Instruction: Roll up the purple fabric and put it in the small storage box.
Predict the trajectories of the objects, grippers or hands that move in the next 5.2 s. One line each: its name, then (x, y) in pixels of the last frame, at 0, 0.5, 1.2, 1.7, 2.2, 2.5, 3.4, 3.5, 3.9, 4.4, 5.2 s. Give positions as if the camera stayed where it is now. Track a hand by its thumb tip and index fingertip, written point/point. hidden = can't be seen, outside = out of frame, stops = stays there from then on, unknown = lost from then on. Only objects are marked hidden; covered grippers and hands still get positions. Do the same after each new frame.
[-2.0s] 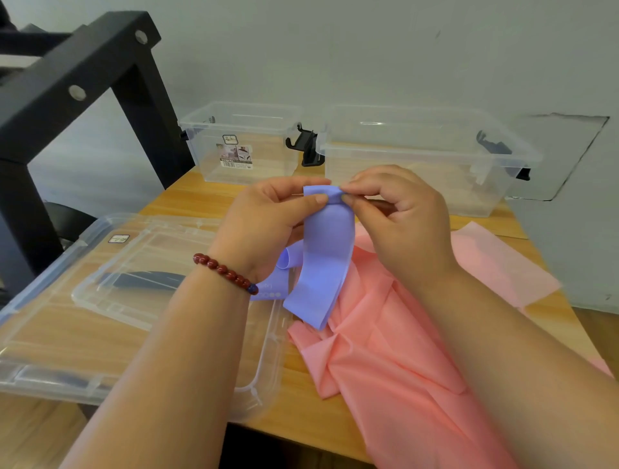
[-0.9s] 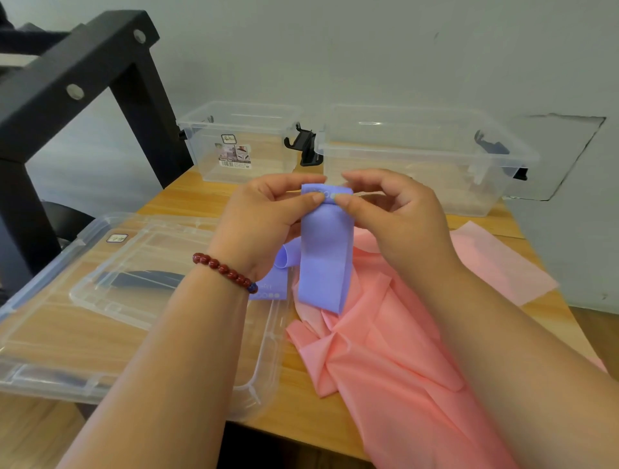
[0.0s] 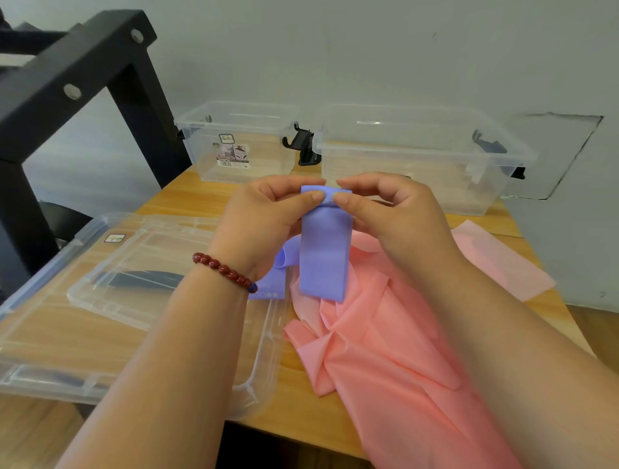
purple fabric band: (325, 242) (333, 234) (331, 232) (333, 230) (331, 232) (327, 227) (330, 225) (328, 225) (330, 223) (331, 218) (331, 215)
left hand: (315, 196)/(323, 186) (326, 209)/(337, 207) (325, 195)/(333, 199) (324, 199)/(338, 198) (323, 200)/(333, 199) (317, 205)/(334, 196) (320, 208)/(335, 202) (322, 203)/(333, 201) (321, 207)/(331, 197) (319, 212)/(331, 209) (326, 207)/(336, 199)
right hand: (334, 197)/(337, 183) (346, 190)/(344, 182) (341, 202)/(343, 191) (339, 189)/(339, 179) (340, 199)/(336, 182) (333, 199)/(334, 181) (336, 203)/(337, 188) (334, 205)/(334, 189) (336, 196)/(334, 184) (340, 199)/(341, 182) (341, 199)/(337, 185)

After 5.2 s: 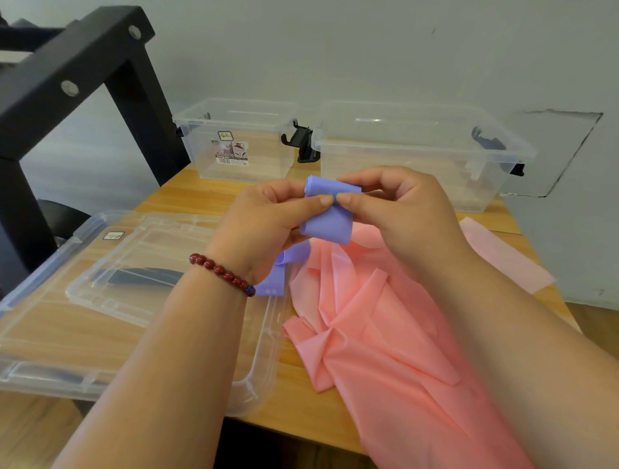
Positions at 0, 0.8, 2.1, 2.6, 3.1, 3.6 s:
purple fabric band: (330, 211) (329, 209) (328, 203) (329, 215) (300, 202) (273, 180)
left hand: (325, 204)/(335, 195) (320, 198)/(333, 201) (318, 207)/(334, 199) (315, 221)/(317, 197) (279, 197)/(278, 181) (242, 207)/(238, 210)
right hand: (339, 195)/(336, 181) (337, 212)/(338, 195) (337, 213)/(338, 197) (340, 219)/(342, 203) (311, 205)/(312, 190) (282, 184)/(283, 169)

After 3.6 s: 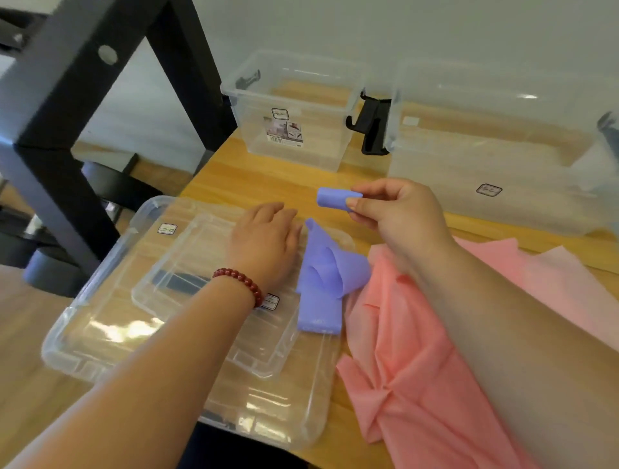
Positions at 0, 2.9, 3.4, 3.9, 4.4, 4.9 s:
purple fabric band: (338, 198) hidden (279, 119) stops
left hand: (299, 220)/(291, 212) (247, 72)/(247, 43) (248, 73)/(246, 45) (251, 67)/(247, 46) (254, 51)/(252, 38) (262, 108)/(267, 97)

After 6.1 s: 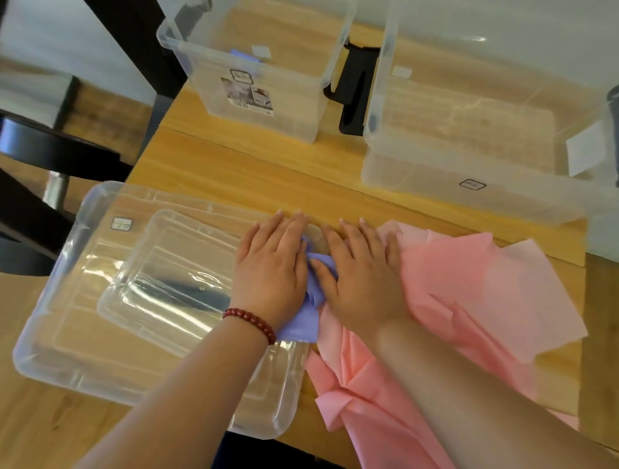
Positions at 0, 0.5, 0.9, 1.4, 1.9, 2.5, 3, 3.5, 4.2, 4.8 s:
purple fabric band: (310, 298) (310, 298) (303, 279) (302, 291) (341, 327) (385, 375) (380, 397) (387, 403) (375, 389) (360, 408)
left hand: (299, 242)/(301, 219) (305, 250)/(306, 228) (300, 244)/(306, 232) (288, 239)/(296, 219) (352, 276)/(350, 254) (399, 313)/(426, 300) (402, 326)/(434, 298) (440, 292)/(467, 259) (377, 266)/(424, 240) (421, 307)/(451, 316)
right hand: (316, 257)/(328, 232) (316, 266)/(327, 242) (318, 267)/(320, 235) (349, 255)/(335, 267) (386, 276)/(383, 295) (458, 308)/(472, 360) (478, 321)/(508, 383) (577, 275)/(613, 344) (509, 309)/(523, 385) (476, 325)/(490, 387)

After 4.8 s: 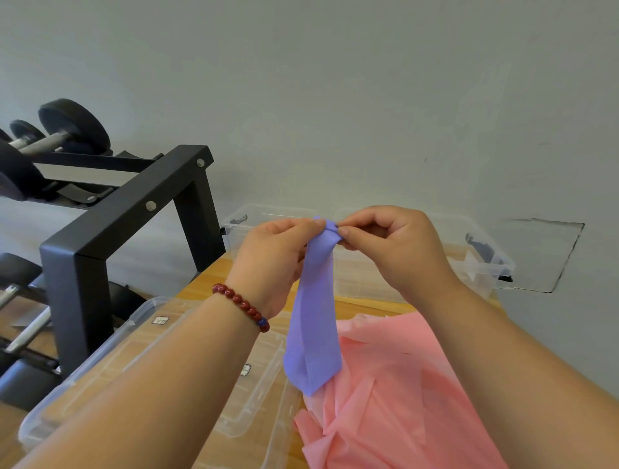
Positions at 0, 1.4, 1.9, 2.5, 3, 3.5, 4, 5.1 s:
purple fabric band: (315, 308) (325, 309) (318, 300) (331, 316) (323, 305) (324, 312) (324, 312) (326, 306)
left hand: (320, 222)/(334, 230) (324, 223)/(342, 233) (326, 227)/(343, 229) (325, 244)/(339, 248) (325, 244)/(342, 243) (319, 233)/(334, 249) (322, 235)/(339, 242) (324, 238)/(340, 242)
right hand: (343, 231)/(338, 226) (350, 218)/(338, 213) (339, 226)/(335, 228) (352, 229)/(344, 229) (350, 226)/(342, 226) (345, 225)/(334, 229) (339, 233)/(337, 234) (344, 237)/(341, 232)

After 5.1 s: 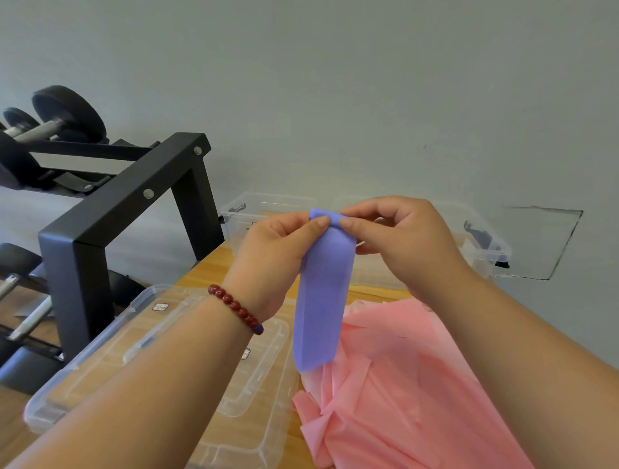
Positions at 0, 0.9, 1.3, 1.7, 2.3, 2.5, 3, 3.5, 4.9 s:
purple fabric band: (323, 288) (321, 290) (331, 292) (321, 284) (317, 290) (313, 278) (316, 297) (315, 293) (317, 291)
left hand: (321, 222)/(337, 226) (318, 227)/(339, 233) (319, 224)/(345, 231) (306, 222)/(328, 233) (299, 207)/(328, 211) (317, 208)/(333, 220) (305, 227)/(331, 226) (311, 217)/(339, 223) (308, 227)/(332, 230)
right hand: (341, 220)/(337, 215) (341, 212)/(339, 212) (347, 215)/(342, 211) (345, 218)/(339, 211) (335, 216)/(335, 201) (338, 216)/(334, 209) (343, 218)/(334, 210) (342, 217)/(335, 216) (333, 228)/(328, 219)

